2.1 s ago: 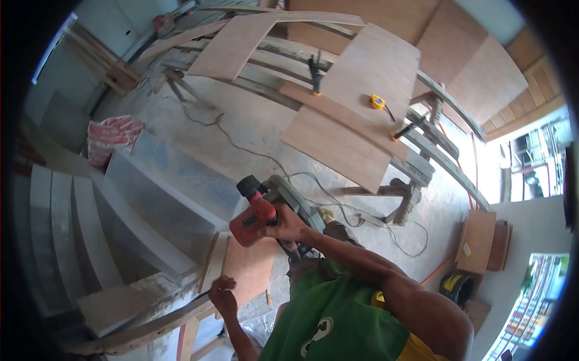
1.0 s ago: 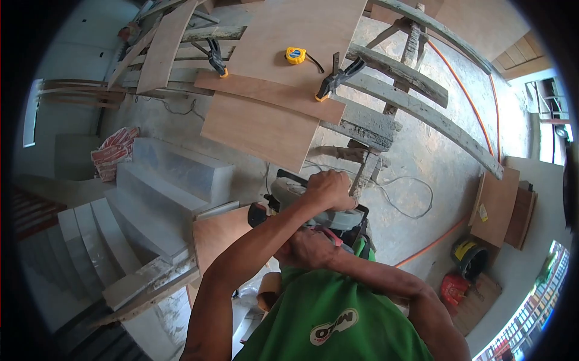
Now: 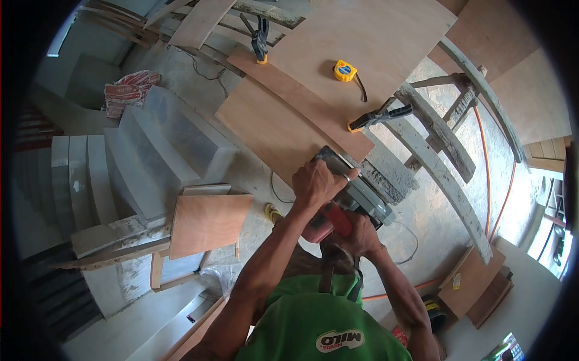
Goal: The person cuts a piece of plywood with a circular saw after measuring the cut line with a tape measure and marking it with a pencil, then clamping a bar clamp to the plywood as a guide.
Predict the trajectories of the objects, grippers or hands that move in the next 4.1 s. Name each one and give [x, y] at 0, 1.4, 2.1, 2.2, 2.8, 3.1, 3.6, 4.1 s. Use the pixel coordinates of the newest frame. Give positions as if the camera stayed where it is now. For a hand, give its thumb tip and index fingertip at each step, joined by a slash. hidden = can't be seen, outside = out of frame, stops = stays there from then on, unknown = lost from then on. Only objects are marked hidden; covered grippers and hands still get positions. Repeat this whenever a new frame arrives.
red and grey circular saw: [344, 200] [341, 187] [334, 182] [333, 181] [323, 174] [318, 169] [308, 160] [300, 154]
left hand: [355, 173]/[325, 172] [358, 161]/[331, 159] [354, 159]/[323, 163] [352, 156]/[321, 161] [339, 145]/[310, 152] [331, 137]/[304, 146] [317, 125]/[294, 137] [305, 115]/[286, 129]
right hand: [337, 234]/[341, 221] [342, 221]/[346, 211] [336, 217]/[338, 204] [336, 215]/[338, 203] [326, 205]/[327, 195] [321, 200]/[323, 190] [308, 189]/[311, 180] [302, 184]/[304, 175]

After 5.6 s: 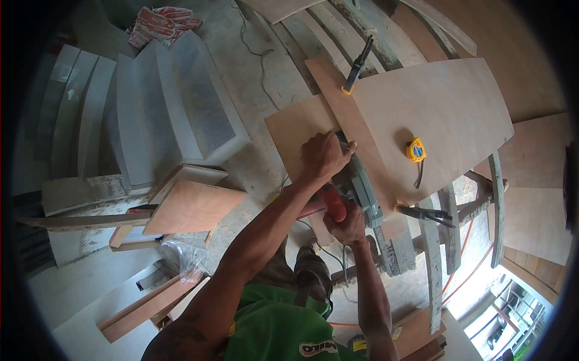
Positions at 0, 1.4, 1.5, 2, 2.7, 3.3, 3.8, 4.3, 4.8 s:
red and grey circular saw: [337, 186] [309, 143] [307, 140] [301, 132] [293, 122] [286, 118] [275, 121] [276, 202] [265, 219]
small rectangular plywood offcut: [294, 144] [294, 144] [320, 199] [323, 195] [326, 190] [331, 187] [298, 204] [235, 211] [226, 270]
left hand: [355, 145]/[331, 148] [314, 231]/[308, 222] [321, 223]/[318, 221] [320, 223]/[320, 220] [320, 224]/[321, 218] [320, 224]/[321, 221] [274, 230]/[278, 229] [189, 233]/[189, 234] [180, 304]/[178, 302]
right hand: [329, 214]/[333, 205] [311, 169]/[315, 164] [310, 166]/[313, 161] [305, 154]/[310, 151] [299, 140]/[303, 138] [294, 131]/[297, 128] [286, 142]/[287, 137] [284, 213]/[291, 213] [265, 222]/[274, 219]

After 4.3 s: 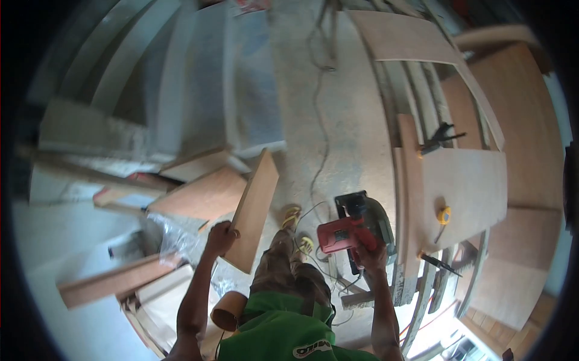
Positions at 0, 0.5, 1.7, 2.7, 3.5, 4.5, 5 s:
red and grey circular saw: [356, 231] [324, 238] [256, 109] [260, 113] stops
small rectangular plywood offcut: [252, 212] [187, 279] [205, 250] [215, 227] [217, 223] [287, 316] outside
left hand: [237, 234]/[234, 234] [192, 305]/[188, 301] [210, 290]/[209, 292] [212, 267]/[210, 267] [212, 255]/[210, 254] [285, 312]/[285, 308] outside/[292, 360]
right hand: [360, 242]/[363, 243] [320, 242]/[326, 240] [253, 119]/[254, 112] [257, 128]/[260, 114] [276, 166]/[286, 157] [287, 352]/[274, 336] outside

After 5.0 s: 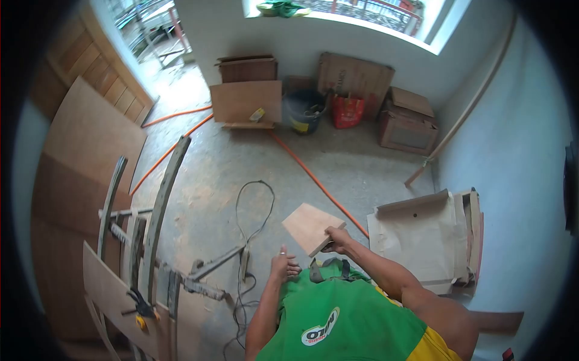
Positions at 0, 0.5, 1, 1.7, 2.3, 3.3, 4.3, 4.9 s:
small rectangular plywood offcut: [313, 227] [376, 187] [330, 98] [298, 58] hidden hidden hidden hidden
left hand: [285, 247]/[294, 256] [238, 222]/[239, 227] [269, 161]/[267, 166] [268, 207]/[270, 215] [293, 285]/[294, 291] [314, 359]/[317, 357] [164, 335]/[156, 331] [163, 335]/[158, 332]
right hand: [324, 232]/[323, 229] [383, 198]/[384, 198] [344, 114]/[341, 115] [315, 47]/[310, 57] [276, 169]/[280, 170] [137, 308]/[125, 305] [142, 301]/[146, 302] [144, 302]/[143, 293]

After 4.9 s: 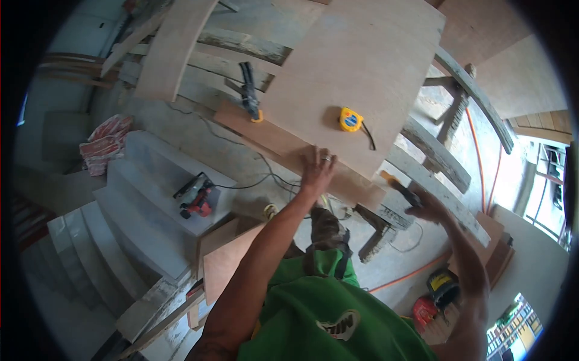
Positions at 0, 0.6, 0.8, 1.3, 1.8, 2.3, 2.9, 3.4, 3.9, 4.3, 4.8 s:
black and yellow bar clamp: [404, 191] [404, 194] [404, 196] [394, 189] [414, 183] [353, 118] [261, 77] [230, 76] [214, 90] stops
black and yellow bar clamp: [249, 93] [249, 93] [248, 91] [250, 91] [250, 95] [240, 81] [203, 97] [185, 74] [188, 77] stops
left hand: [328, 170]/[332, 154] [229, 114]/[230, 111] [238, 68]/[246, 76] [261, 81]/[256, 88] [260, 85]/[257, 89] [244, 71]/[244, 77] [191, 94]/[196, 91] [170, 75]/[177, 67] [173, 75]/[176, 82] [212, 88]/[210, 82] [259, 143]/[275, 121]
right hand: [406, 212]/[412, 197] [415, 189]/[404, 189] [424, 195]/[413, 188] [410, 199]/[403, 185] [399, 167]/[404, 184] [325, 135]/[353, 125] [250, 96]/[262, 75] [219, 93]/[231, 75] [203, 101]/[210, 94] [204, 113]/[212, 107] [339, 115]/[362, 108]

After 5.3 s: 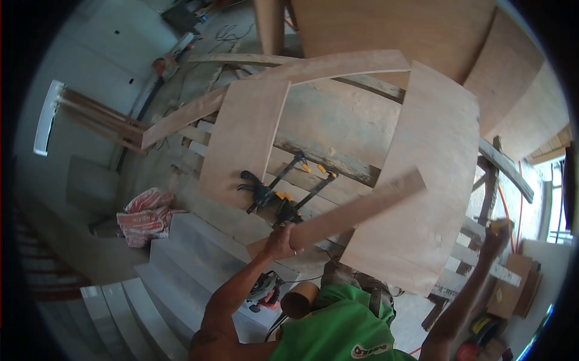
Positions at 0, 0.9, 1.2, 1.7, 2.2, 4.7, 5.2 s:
large plywood panel: [425, 176] [425, 176] [423, 186] [427, 193] [442, 189] hidden hidden
narrow plywood guide strip: [344, 217] [252, 157] [247, 161] stops
yellow tape measure: [498, 227] [428, 284] [442, 286] [449, 297] hidden hidden hidden
left hand: [300, 249]/[295, 225] [267, 180]/[244, 171] [357, 246]/[340, 251] [371, 248]/[353, 246] [443, 274]/[422, 264] unknown
right hand: [504, 228]/[502, 220] [419, 285]/[427, 279] [448, 274]/[446, 275] [452, 287]/[446, 288] [452, 285]/[444, 287] unknown

